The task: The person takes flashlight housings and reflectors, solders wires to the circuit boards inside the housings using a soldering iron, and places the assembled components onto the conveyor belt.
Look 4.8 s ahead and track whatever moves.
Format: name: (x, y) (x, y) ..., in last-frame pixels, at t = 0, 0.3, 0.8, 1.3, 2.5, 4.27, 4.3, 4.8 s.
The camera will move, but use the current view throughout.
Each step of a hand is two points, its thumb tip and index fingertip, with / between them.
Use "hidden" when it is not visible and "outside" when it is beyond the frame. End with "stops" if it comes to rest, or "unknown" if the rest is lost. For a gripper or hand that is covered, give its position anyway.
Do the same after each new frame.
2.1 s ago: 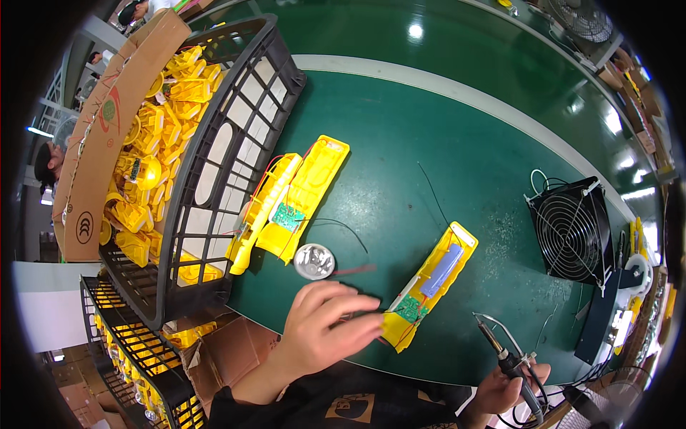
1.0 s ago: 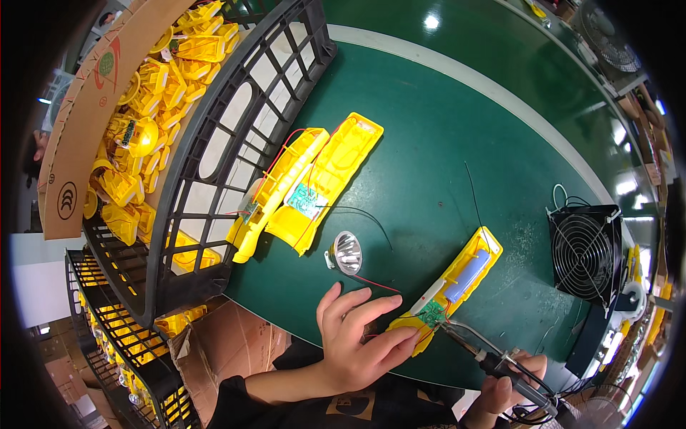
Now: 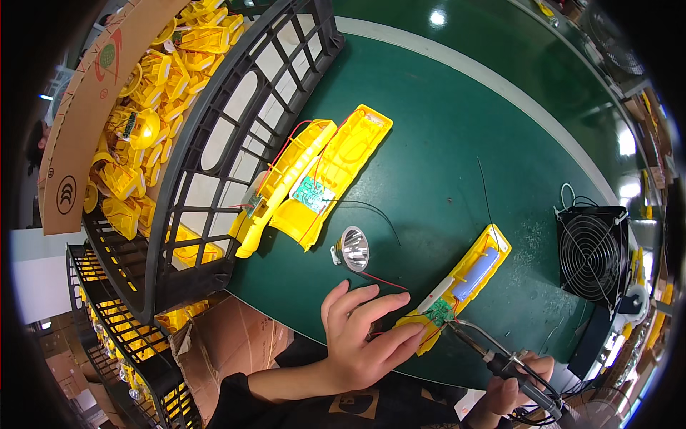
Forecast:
soldering iron: (502, 365) (508, 365) (498, 366) (488, 372) (491, 370) hidden hidden hidden
yellow flashlight housing with battery: (457, 290) (457, 290) (457, 290) (457, 290) (457, 290) outside outside (292, 2)
left hand: (410, 331)/(412, 327) (408, 330)/(411, 327) (407, 329)/(409, 326) (409, 331)/(409, 328) (410, 329)/(413, 325) outside outside (294, 3)/outside
right hand: (513, 381)/(518, 371) (521, 379)/(526, 369) (510, 381)/(516, 369) (481, 390)/(508, 377) (483, 388)/(507, 376) (520, 351)/(523, 341) (522, 351)/(526, 343) (526, 360)/(533, 352)

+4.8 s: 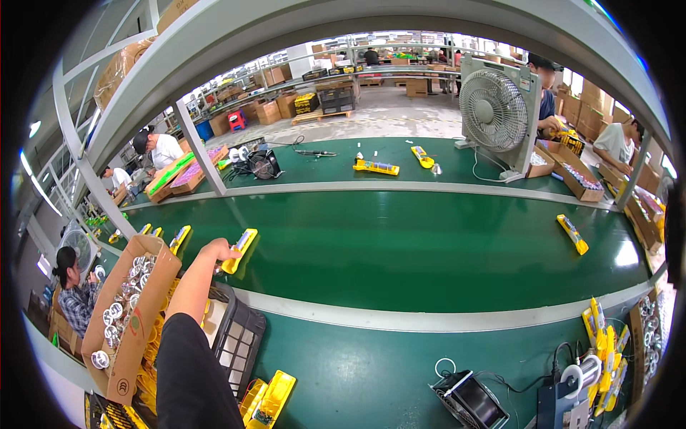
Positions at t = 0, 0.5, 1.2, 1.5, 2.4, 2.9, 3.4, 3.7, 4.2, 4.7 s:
yellow flashlight housing with battery: (239, 251) (220, 262) stops
yellow flashlight housing with circuit board: (272, 401) (272, 401) (294, 393) (349, 427) outside stops
silver reflector with wires: outside outside (305, 428) outside hidden hidden outside stops
left hand: (239, 256)/(224, 248) (267, 381)/(259, 366) outside/(307, 421) outside outside outside outside stops

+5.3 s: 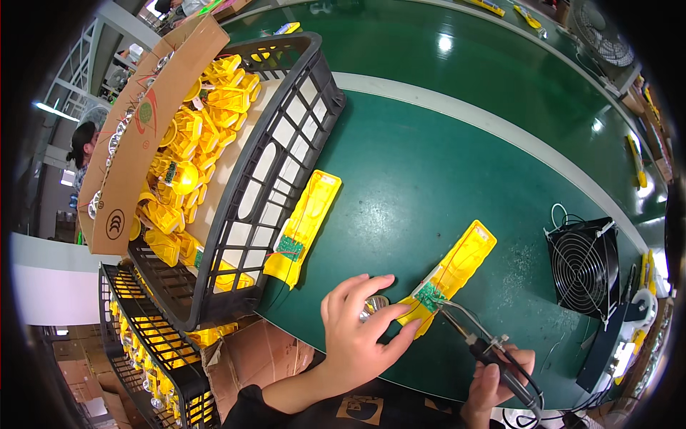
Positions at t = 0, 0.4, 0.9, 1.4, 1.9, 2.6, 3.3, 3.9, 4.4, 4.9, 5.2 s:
left hand: (404, 322)/(402, 310) (402, 316)/(403, 312) (400, 316)/(403, 311) (402, 313)/(403, 310) (403, 312)/(402, 311) (402, 312)/(403, 311) (396, 321)/(393, 314) (398, 315)/(400, 308) (398, 318)/(393, 315) (406, 327)/(404, 325) (403, 329)/(402, 325)
right hand: (492, 366)/(506, 356) (487, 368)/(505, 358) (479, 368)/(498, 358) (474, 365)/(493, 355) (474, 366)/(493, 357) (482, 368)/(499, 359) (490, 368)/(505, 359) (493, 371)/(506, 361) (492, 368)/(506, 359) (505, 368)/(513, 363) (500, 368)/(507, 364)

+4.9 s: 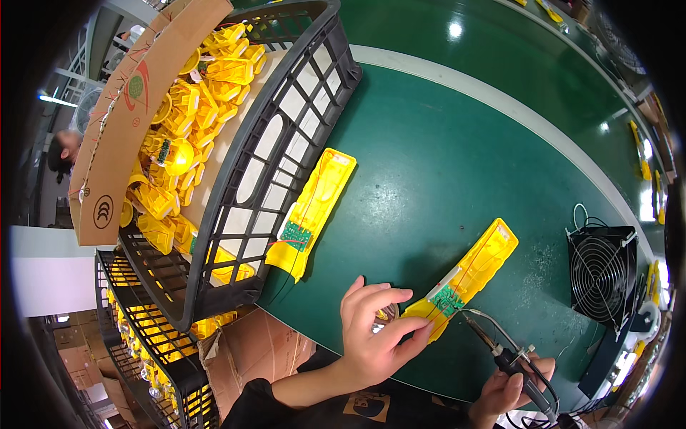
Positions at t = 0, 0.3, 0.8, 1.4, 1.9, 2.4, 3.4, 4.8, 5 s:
soldering iron: (509, 361) (503, 359) (496, 357) (498, 358) (503, 361) (534, 365) hidden (544, 343) (547, 328)
yellow flashlight housing with circuit board: (464, 280) (464, 280) (464, 280) (464, 280) (464, 280) (471, 272) outside outside outside
silver reflector with wires: (385, 314) (385, 315) (384, 317) (385, 319) (383, 318) (383, 216) (365, 6) (340, 11) (340, 11)
yellow flashlight housing with battery: (640, 150) (640, 150) (640, 150) (640, 150) (640, 150) (640, 150) (640, 150) (470, 286) (478, 301)
left hand: (421, 324)/(420, 322) (418, 326)/(418, 323) (418, 328)/(415, 324) (419, 327)/(415, 325) (414, 327)/(414, 324) (435, 316)/(426, 277) (380, 3)/outside (419, 324)/(420, 313) (356, 320)/(362, 298)
right hand: (519, 372)/(526, 366) (515, 373)/(520, 368) (510, 370)/(519, 364) (508, 371)/(518, 365) (514, 373)/(518, 366) (545, 378)/(540, 370) (530, 374)/(535, 370) (551, 377)/(545, 373) (550, 379)/(550, 369)

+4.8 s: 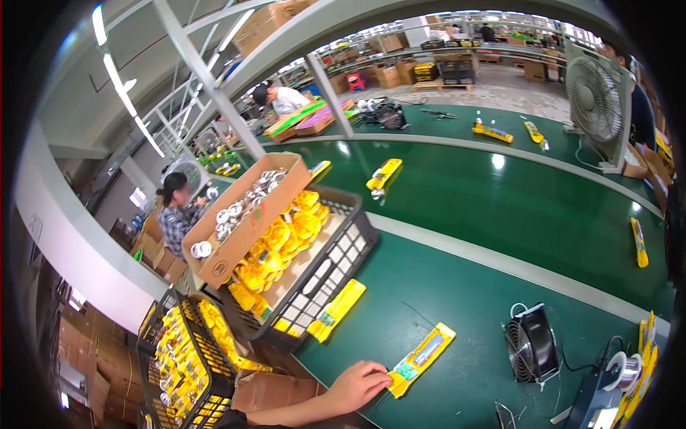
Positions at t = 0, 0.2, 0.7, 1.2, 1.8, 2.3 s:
soldering iron: (504, 418) (507, 407) (508, 411) (509, 416) outside outside
bunch of silver reflectors: hidden hidden (269, 184) (278, 181) (276, 211) (390, 321)
left hand: (388, 383)/(390, 376) (343, 351)/(348, 342) (274, 192)/(264, 177) (279, 193)/(281, 181) (295, 230)/(292, 209) (349, 323)/(357, 301)
right hand: outside outside outside/(521, 428) outside outside outside

